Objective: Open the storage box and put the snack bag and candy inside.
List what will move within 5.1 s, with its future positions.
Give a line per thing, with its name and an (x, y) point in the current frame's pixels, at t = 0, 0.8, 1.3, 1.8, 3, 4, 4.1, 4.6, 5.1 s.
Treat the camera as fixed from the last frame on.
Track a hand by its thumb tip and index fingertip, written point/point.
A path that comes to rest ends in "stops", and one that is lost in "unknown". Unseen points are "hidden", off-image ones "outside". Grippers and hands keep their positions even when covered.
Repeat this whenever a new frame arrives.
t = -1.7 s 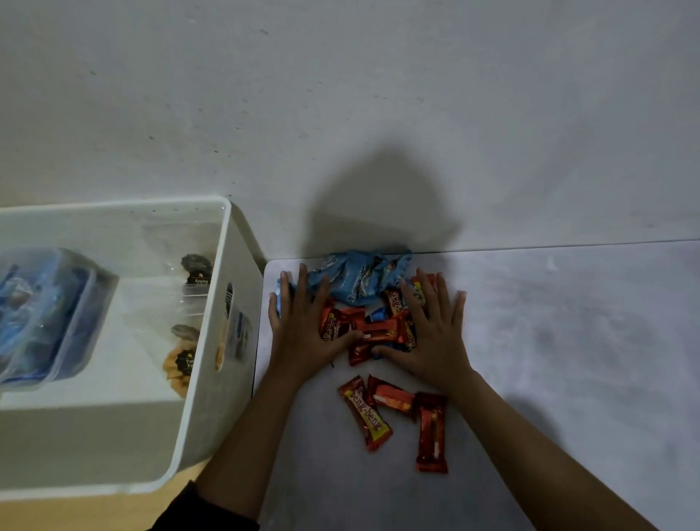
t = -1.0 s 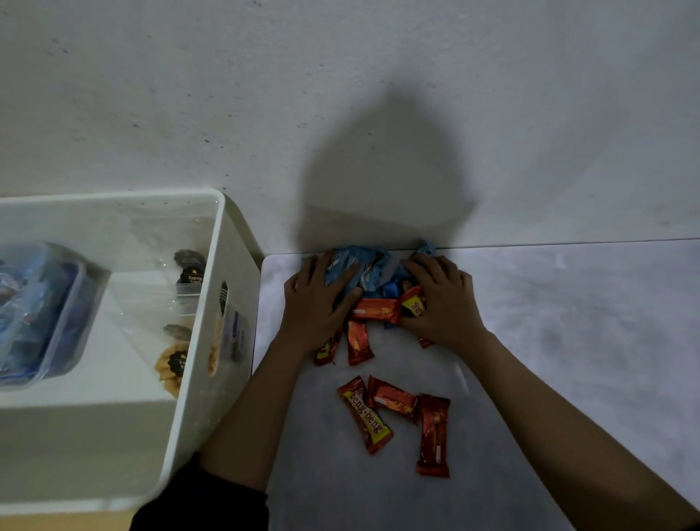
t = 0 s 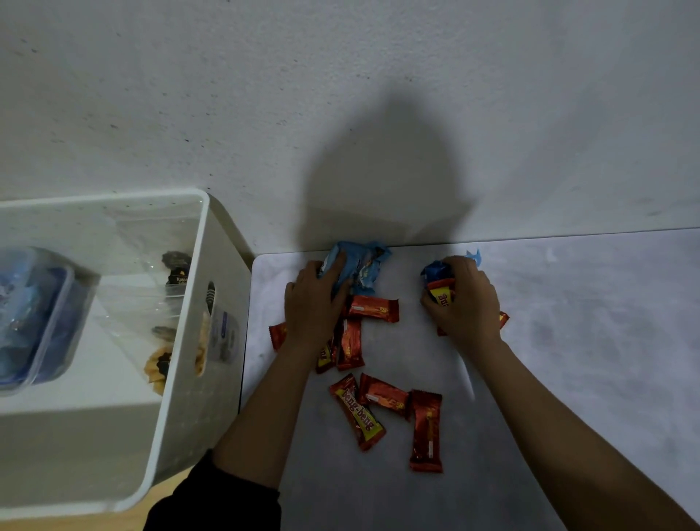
bunch of light blue candy packets: (353, 265) (351, 251) (119, 197) outside (95, 322) stops
bunch of blue and red candy bars: (442, 286) (486, 286) (301, 241) (101, 284) (118, 384) stops
bunch of red candy bars: (334, 345) (334, 345) (334, 345) (334, 345) (334, 345) (310, 311) (304, 305) (296, 291) (299, 285)
bunch of red bars with one blue candy: (390, 409) (390, 409) (390, 409) (390, 409) (390, 409) (396, 307) (386, 298) (361, 281) (374, 280)
left hand: (349, 283)/(342, 255) (351, 270)/(330, 227) (65, 235)/outside outside (94, 263)/(118, 215) (358, 337)/(338, 287) (343, 327)/(326, 279) (325, 302)/(307, 268) (326, 299)/(315, 268)
right hand: (423, 292)/(440, 265) (466, 290)/(485, 256) (219, 253)/(208, 210) outside (256, 294)/(275, 249) (386, 346)/(408, 278) (369, 333)/(386, 267) (342, 302)/(351, 249) (364, 294)/(373, 268)

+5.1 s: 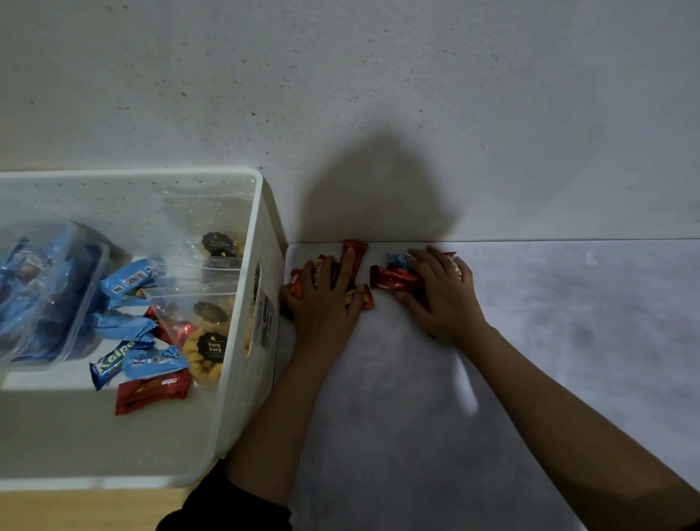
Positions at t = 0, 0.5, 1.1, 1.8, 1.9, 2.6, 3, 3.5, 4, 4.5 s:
bunch of red candy bars: (330, 276) (329, 275) (331, 278) (332, 283) (333, 283) (337, 291) (347, 301) (350, 302) (350, 304) (350, 297)
bunch of red bars with one blue candy: (407, 275) (413, 286) (423, 305) (421, 311) (417, 311) (430, 310) (437, 308) (450, 308) (452, 307) (463, 305)
left hand: (360, 291)/(347, 259) (359, 282)/(356, 250) (362, 279)/(352, 260) (363, 288)/(348, 266) (362, 287)/(347, 266) (358, 296)/(352, 276) (385, 321)/(364, 288) (376, 310)/(368, 297) (373, 324)/(366, 300) (368, 310)/(362, 290)
right hand: (400, 287)/(407, 262) (391, 290)/(396, 255) (408, 311)/(422, 276) (389, 334)/(417, 276) (388, 336)/(415, 279) (417, 329)/(424, 296) (424, 325)/(427, 298) (436, 321)/(438, 295) (440, 319)/(440, 290) (453, 318)/(458, 288)

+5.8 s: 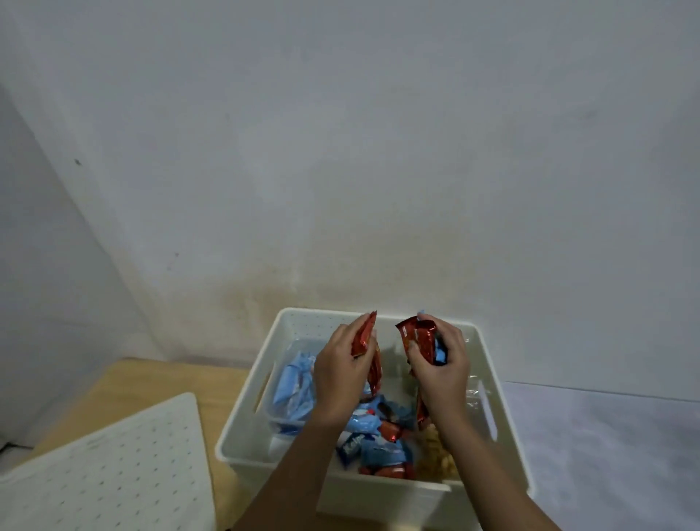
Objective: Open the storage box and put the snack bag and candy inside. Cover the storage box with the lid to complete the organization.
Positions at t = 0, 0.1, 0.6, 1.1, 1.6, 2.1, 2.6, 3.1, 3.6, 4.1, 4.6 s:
bunch of red candy bars: (365, 345) (361, 351) (370, 364) (358, 418) (358, 418) hidden hidden hidden hidden hidden hidden
bunch of red bars with one blue candy: (423, 343) (405, 348) (398, 357) (386, 404) (386, 404) hidden hidden hidden hidden hidden hidden
white perforated box lid: (109, 482) (109, 482) (109, 482) (109, 482) (109, 482) (109, 482) (100, 524) (34, 530) (93, 362) (353, 400) (376, 400)
left hand: (374, 334)/(369, 312) (362, 339)/(361, 318) (368, 349)/(368, 337) (377, 362)/(368, 336) (189, 392)/(180, 362) outside outside outside outside (210, 452)/(169, 375) (278, 442)/(227, 384)
right hand: (407, 342)/(416, 315) (392, 348)/(400, 321) (375, 354)/(388, 326) (402, 347)/(398, 332) (264, 382)/(253, 356) (123, 519)/(162, 450) outside/(187, 480) outside/(146, 473) (109, 427)/(189, 352) (417, 518)/(516, 462) (458, 479)/(515, 445)

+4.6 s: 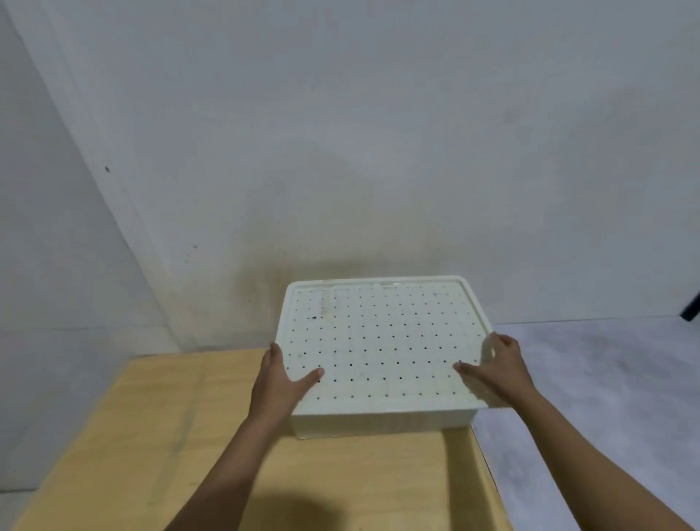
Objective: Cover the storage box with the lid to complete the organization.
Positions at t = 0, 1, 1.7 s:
left hand: (324, 367)/(270, 338) (325, 347)/(277, 329) (352, 349)/(335, 323)
right hand: (455, 368)/(487, 343) (448, 339)/(471, 336) (417, 343)/(424, 319)

